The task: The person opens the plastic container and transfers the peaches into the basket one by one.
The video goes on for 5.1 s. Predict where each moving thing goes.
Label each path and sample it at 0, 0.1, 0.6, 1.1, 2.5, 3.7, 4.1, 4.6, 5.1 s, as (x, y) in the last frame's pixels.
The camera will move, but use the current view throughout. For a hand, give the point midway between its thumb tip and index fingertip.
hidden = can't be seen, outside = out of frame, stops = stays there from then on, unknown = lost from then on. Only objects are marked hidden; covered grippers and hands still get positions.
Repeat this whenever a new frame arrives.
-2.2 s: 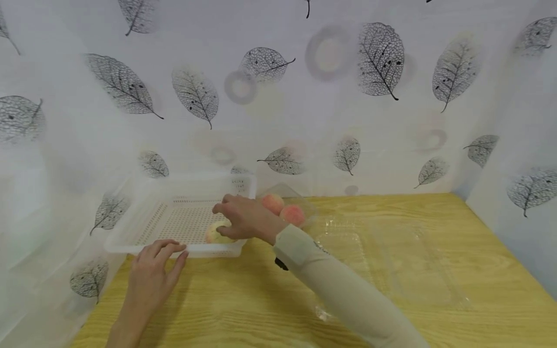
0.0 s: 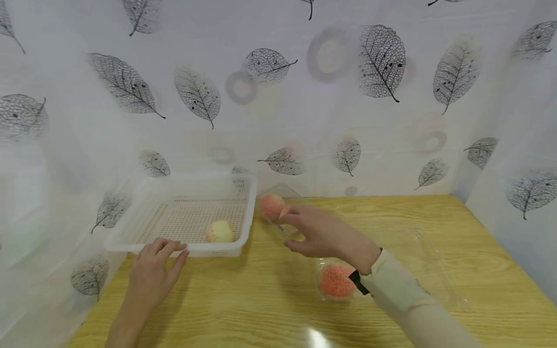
red peach: (337, 280) (337, 280) (337, 280) (337, 280) (340, 265) (338, 264) stops
right hand: (280, 235) (287, 235) (306, 241) (321, 256) (335, 267) stops

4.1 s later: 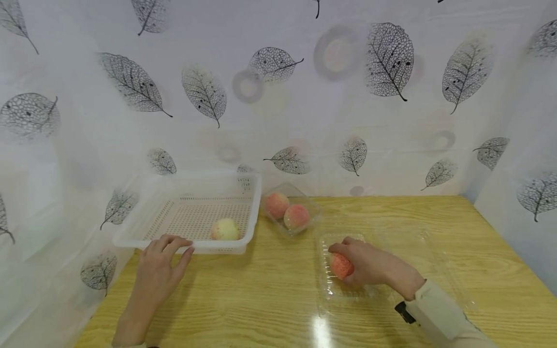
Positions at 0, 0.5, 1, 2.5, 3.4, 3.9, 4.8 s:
red peach: (343, 265) (342, 263) (343, 260) (334, 242) (316, 240) (304, 238) (290, 236)
right hand: (334, 267) (335, 266) (336, 264) (329, 245) (312, 244) (301, 243) (286, 240)

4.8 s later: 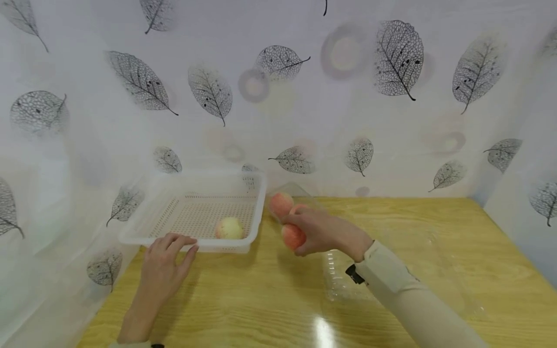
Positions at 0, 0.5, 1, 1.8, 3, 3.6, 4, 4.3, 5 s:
red peach: (294, 236) (289, 232) (278, 227) (264, 217) (247, 210) (235, 205) (235, 204) (234, 210) (226, 217)
right hand: (290, 240) (285, 238) (274, 234) (259, 220) (241, 211) (230, 206) (229, 206) (230, 213) (223, 220)

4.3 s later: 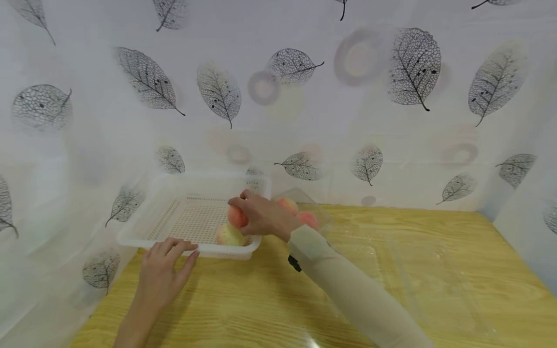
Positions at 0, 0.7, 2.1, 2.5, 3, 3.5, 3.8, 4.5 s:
red peach: (238, 215) (231, 222) (228, 235) (227, 235) (216, 231) stops
right hand: (234, 218) (227, 224) (226, 236) (228, 235) (229, 239) (232, 227) (262, 213) (324, 259)

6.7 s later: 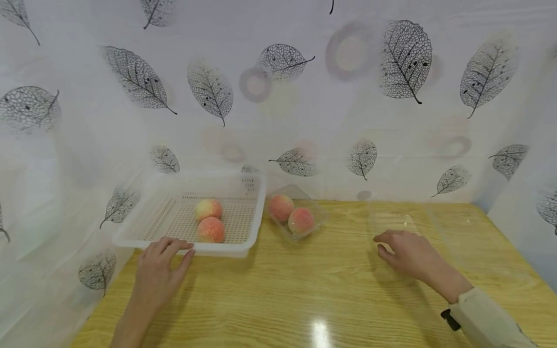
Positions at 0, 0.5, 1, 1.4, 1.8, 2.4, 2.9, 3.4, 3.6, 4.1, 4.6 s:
clear plastic container with two peaches: (292, 214) (292, 214) (292, 214) (292, 214) (292, 214) (292, 214) (294, 216) (297, 219) (299, 221) (303, 225) (302, 235)
right hand: (375, 247) (375, 245) (355, 232) (329, 226) (326, 223) (315, 218) (309, 221) (315, 224) (318, 226) (326, 230) (330, 238)

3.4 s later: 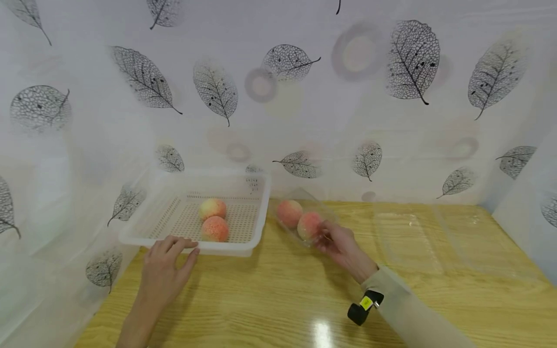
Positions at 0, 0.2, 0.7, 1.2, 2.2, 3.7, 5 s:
clear plastic container with two peaches: (301, 219) (303, 221) (307, 225) (306, 236) (317, 268) (332, 281) (330, 279)
left hand: (196, 250) (196, 250) (196, 250) (197, 250) (197, 251) (199, 253) (294, 310)
right hand: (319, 225) (323, 227) (330, 231) (335, 239) (351, 262) (369, 267) (343, 291)

